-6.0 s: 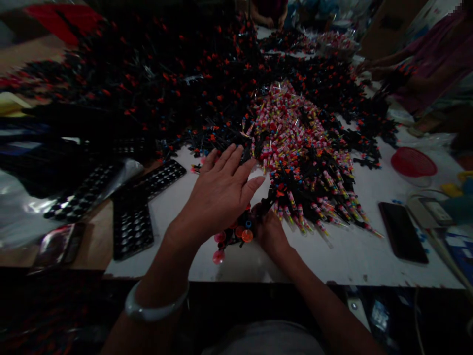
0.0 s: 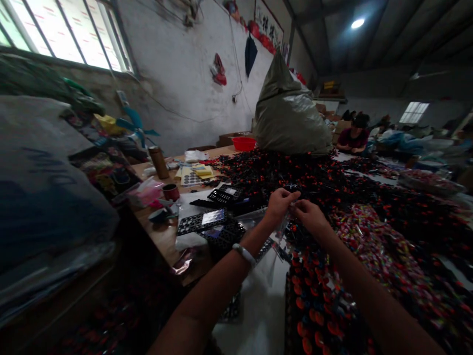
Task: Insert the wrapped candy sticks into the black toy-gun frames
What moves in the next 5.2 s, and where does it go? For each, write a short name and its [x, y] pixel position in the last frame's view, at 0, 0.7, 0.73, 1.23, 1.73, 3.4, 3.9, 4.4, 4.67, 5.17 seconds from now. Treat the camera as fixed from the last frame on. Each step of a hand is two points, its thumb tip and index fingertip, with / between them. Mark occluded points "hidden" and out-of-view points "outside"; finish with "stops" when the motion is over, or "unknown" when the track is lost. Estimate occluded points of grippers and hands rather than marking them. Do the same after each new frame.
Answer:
black rack filled with toy guns: [314, 306] [314, 306] [314, 306] [314, 306] [314, 306] outside outside outside outside outside
clear plastic bag: [270, 225] [297, 213] [299, 215] [327, 225] [315, 234] [272, 290] [275, 343] outside outside outside
left hand: [301, 192]/[291, 198] [316, 195]/[317, 198] [315, 194]/[316, 198] [319, 204]/[313, 208] [288, 245]/[290, 250] unknown
right hand: [288, 207]/[291, 210] [321, 196]/[323, 185] [323, 196]/[325, 186] [348, 208]/[343, 208] [325, 259]/[318, 243] [304, 329]/[296, 326] [303, 340]/[300, 343] outside outside unknown

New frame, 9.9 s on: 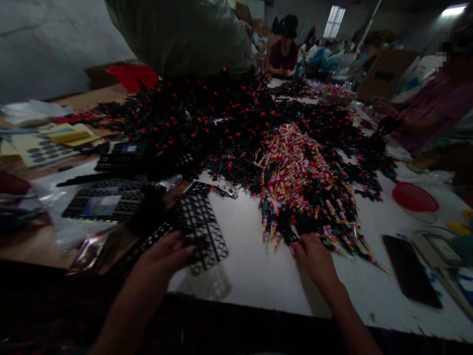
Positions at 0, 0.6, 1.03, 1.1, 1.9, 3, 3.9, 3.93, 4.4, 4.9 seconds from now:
black perforated rack: hidden [252, 266] [256, 273] [256, 273] [257, 273] [256, 268] [258, 256] [259, 256] [256, 264] [260, 253]
black toy gun with candy stick: [290, 237] [250, 217] [234, 217] [235, 216] [230, 227] [229, 218] stops
black toy gun with candy stick: hidden hidden hidden hidden hidden hidden [256, 216] [256, 216] [252, 221] [245, 221]
right hand: [296, 242]/[299, 247] [247, 239]/[252, 235] [231, 230]/[233, 226] [231, 230]/[233, 226] [237, 231]/[234, 229] [240, 234]/[236, 229] [251, 234]/[258, 233] [251, 234]/[258, 232] [242, 234]/[244, 230] [276, 230]/[285, 231]

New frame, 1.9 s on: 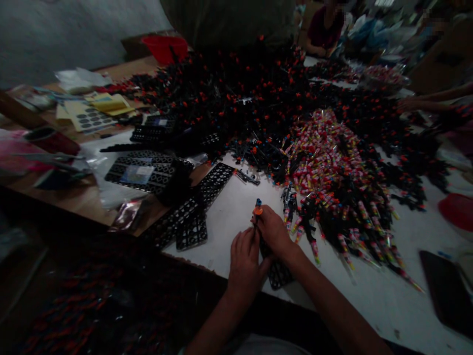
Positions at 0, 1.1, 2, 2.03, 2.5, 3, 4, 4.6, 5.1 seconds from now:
black perforated rack: [275, 260] [274, 256] [278, 245] [279, 245] [275, 252] [280, 242] [279, 246] [277, 245] [281, 242]
black toy gun with candy stick: [258, 212] [261, 203] stops
black toy gun with candy stick: hidden hidden [290, 206] [290, 206] [280, 210] [274, 209] stops
black toy gun with candy stick: hidden hidden hidden hidden hidden [307, 212] [286, 208] [274, 224] [271, 213]
left hand: [269, 252]/[261, 231] [270, 247]/[265, 227] [272, 254]/[265, 235] [272, 255]/[267, 238] [269, 254]/[270, 246] [273, 255]/[271, 244] [272, 254]/[270, 244] [272, 253]/[270, 242] [276, 266]/[276, 252]
right hand: [257, 216]/[255, 214] [261, 219]/[257, 214] [273, 222]/[278, 222] [273, 222]/[279, 221] [262, 219]/[264, 216] [297, 222]/[307, 225] [274, 225]/[277, 223] [281, 226]/[282, 224] [284, 224]/[287, 220]

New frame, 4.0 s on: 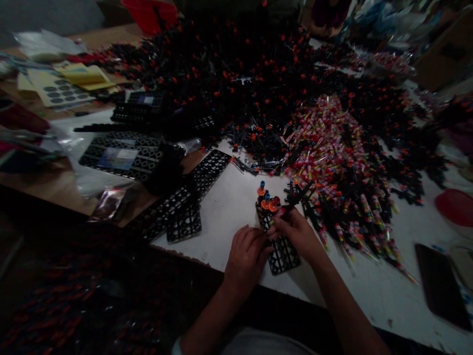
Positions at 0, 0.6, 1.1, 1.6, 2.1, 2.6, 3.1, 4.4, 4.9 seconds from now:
black perforated rack: [278, 241] [276, 240] [280, 237] [273, 236] [278, 230] [273, 230] [278, 225] [281, 237] [296, 241]
black toy gun with candy stick: [291, 201] [275, 218] [273, 206] [273, 206] [273, 206] [273, 206] [273, 206] hidden hidden
black toy gun with candy stick: [292, 195] [292, 195] [302, 201] [283, 229] [282, 222] [282, 222] [282, 222] hidden hidden
black toy gun with candy stick: hidden hidden hidden hidden [307, 221] [296, 225] [279, 221] hidden hidden
black toy gun with candy stick: hidden hidden hidden hidden hidden hidden hidden [359, 186] [308, 189]
left hand: [271, 249]/[269, 238] [270, 247]/[269, 236] [274, 261]/[275, 247] [271, 256]/[275, 246] [274, 262]/[276, 250] [271, 258]/[275, 251] [270, 254]/[275, 245] [261, 259]/[267, 246] [305, 167]/[298, 174]
right hand: [274, 219]/[276, 216] [280, 219]/[281, 218] [284, 218]/[287, 213] [273, 227]/[272, 223] [288, 226]/[291, 224] [270, 228]/[267, 229] [327, 230]/[338, 227] [371, 191]/[364, 174] [297, 197]/[297, 195]

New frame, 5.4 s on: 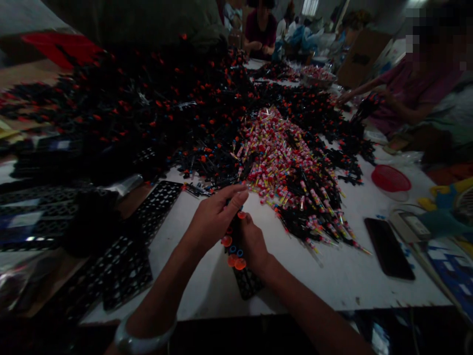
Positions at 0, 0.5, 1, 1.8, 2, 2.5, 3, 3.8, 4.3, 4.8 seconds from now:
black perforated rack: [247, 264] [248, 262] [246, 262] [248, 263] [249, 262] [247, 262] [251, 260] [252, 263] [256, 260] [260, 267]
black toy gun with candy stick: hidden [301, 184] [254, 201] hidden hidden hidden hidden hidden hidden hidden
black toy gun with candy stick: hidden hidden hidden [264, 208] [257, 214] [253, 216] hidden hidden hidden hidden
black toy gun with candy stick: hidden hidden hidden hidden hidden hidden [305, 196] [257, 220] hidden hidden
black toy gun with candy stick: hidden hidden hidden hidden hidden hidden hidden hidden [294, 213] [251, 224]
left hand: [247, 193]/[248, 190] [256, 201]/[248, 210] [246, 197]/[248, 208] [245, 197]/[247, 206] [247, 196]/[250, 199] [251, 199]/[251, 199] [254, 195]/[251, 193] [257, 195]/[253, 208] [266, 203]/[256, 211] [272, 209]/[260, 203]
right hand: [234, 230]/[232, 224] [305, 185]/[311, 185] [264, 221]/[265, 222] [243, 225]/[248, 220] [240, 226]/[241, 227] [241, 230]/[239, 227] [309, 198]/[313, 196] [247, 235]/[241, 228] [295, 208]/[292, 208] [243, 240]/[239, 234]

